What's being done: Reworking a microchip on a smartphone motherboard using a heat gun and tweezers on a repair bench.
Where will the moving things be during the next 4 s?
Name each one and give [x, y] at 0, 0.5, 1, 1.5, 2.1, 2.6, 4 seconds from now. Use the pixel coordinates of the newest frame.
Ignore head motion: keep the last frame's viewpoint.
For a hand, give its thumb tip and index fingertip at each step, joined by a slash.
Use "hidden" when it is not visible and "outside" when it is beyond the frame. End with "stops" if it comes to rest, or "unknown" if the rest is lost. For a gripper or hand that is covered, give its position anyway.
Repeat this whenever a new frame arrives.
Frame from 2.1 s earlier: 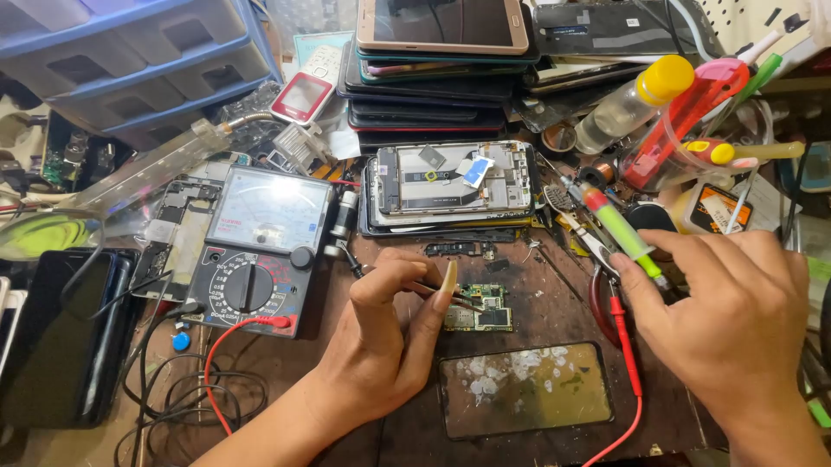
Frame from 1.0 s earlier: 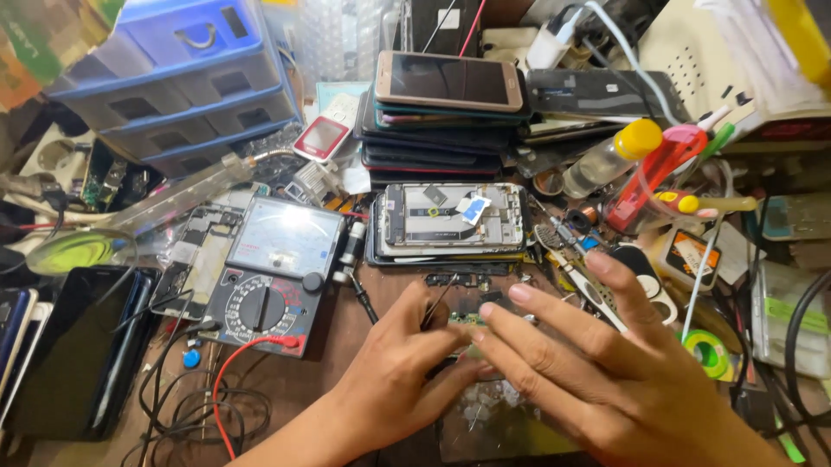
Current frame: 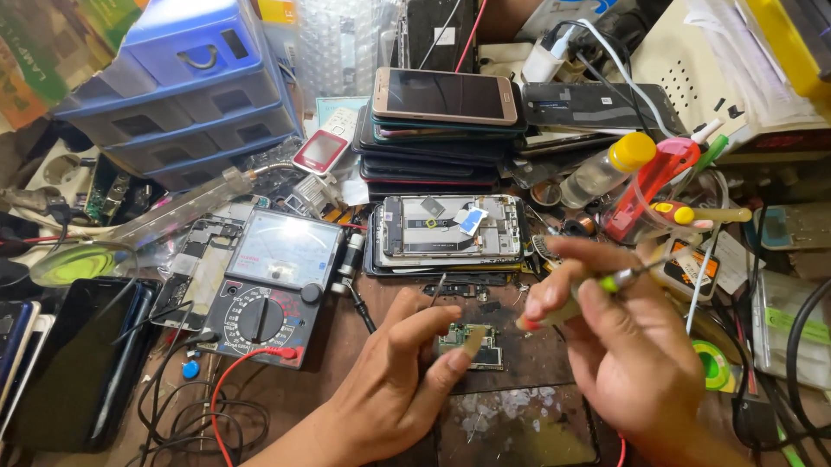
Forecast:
metal tweezers: [435, 293] [440, 326] [410, 296] [419, 324] [427, 318] stops
green flux syringe with red tip: [591, 291] [594, 267] [592, 267] [573, 267] [572, 270] [570, 270] [610, 260]
left hand: [458, 356]/[449, 315] [449, 330]/[459, 330] [431, 312]/[444, 306] [453, 327]/[446, 323] [452, 325]/[443, 313] [455, 328]/[434, 315] [446, 322]/[429, 314]
right hand: [589, 291]/[554, 250] [652, 242]/[612, 266] [630, 237]/[610, 255] [601, 249]/[590, 274] [602, 251]/[592, 275] [599, 254]/[590, 275] [651, 243]/[613, 257]

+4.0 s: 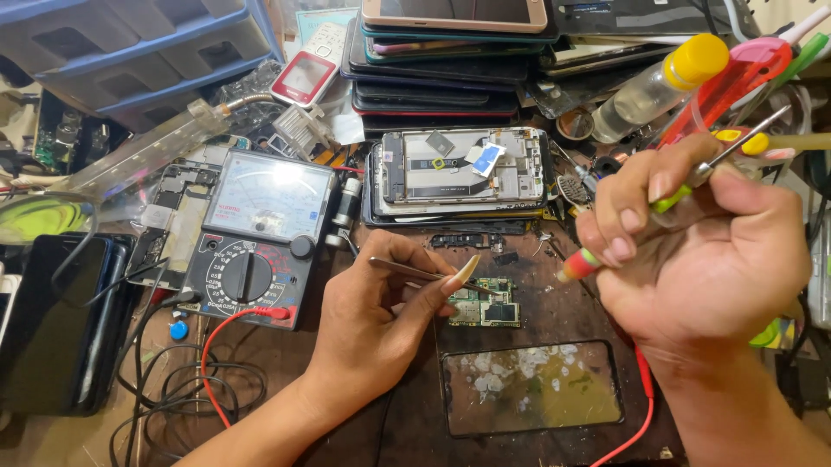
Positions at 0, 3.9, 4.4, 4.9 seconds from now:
green flux syringe with red tip: [661, 205] [625, 233] stops
right hand: [726, 182]/[669, 201] [786, 234]/[767, 256] [728, 332]/[769, 231] [777, 228]/[782, 261]

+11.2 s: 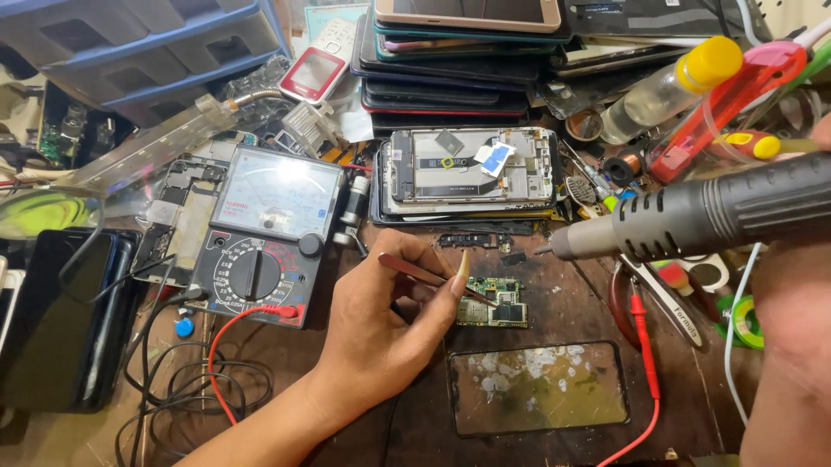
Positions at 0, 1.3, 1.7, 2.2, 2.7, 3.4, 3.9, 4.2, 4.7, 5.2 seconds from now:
black heat gun: [714, 214] [789, 264] [760, 268] [725, 274] [734, 255] [744, 241] stops
right hand: outside/[825, 134] outside/[758, 223] outside/[745, 238] outside/[728, 234] outside/[785, 138] [754, 253]/[653, 254] [752, 262]/[724, 197] [747, 264]/[753, 198] [752, 249]/[638, 268] [763, 236]/[673, 253]

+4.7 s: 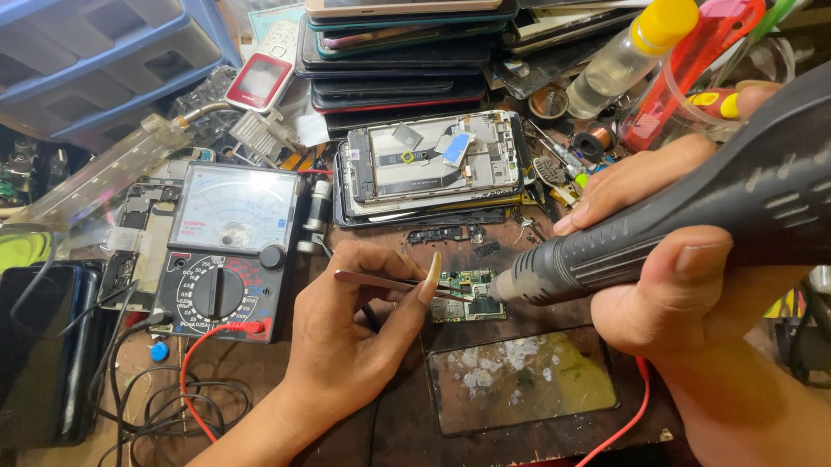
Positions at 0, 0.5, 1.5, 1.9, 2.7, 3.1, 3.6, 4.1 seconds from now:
black heat gun: [688, 217] [689, 215] [678, 221] [668, 225] [678, 221] [670, 227] [667, 226] [668, 221]
right hand: [682, 228]/[591, 253] [692, 212]/[624, 234] [678, 239]/[627, 207] [669, 243]/[682, 164] [693, 218]/[600, 252] [692, 244]/[612, 223] [666, 231]/[610, 246] [687, 232]/[619, 215]

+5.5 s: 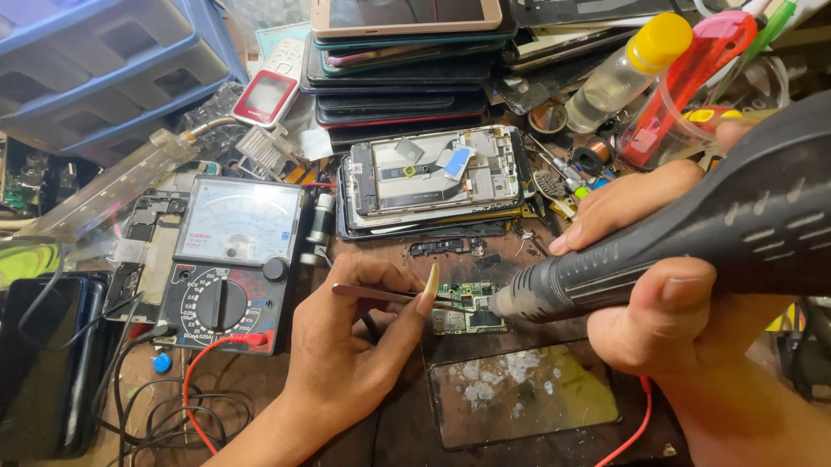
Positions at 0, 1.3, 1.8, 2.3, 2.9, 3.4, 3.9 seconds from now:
right hand: [679, 262]/[636, 209] [672, 258]/[705, 119] [664, 269]/[709, 171] [678, 254]/[605, 271] [674, 249]/[592, 273] [665, 258]/[683, 178] [669, 264]/[713, 175]

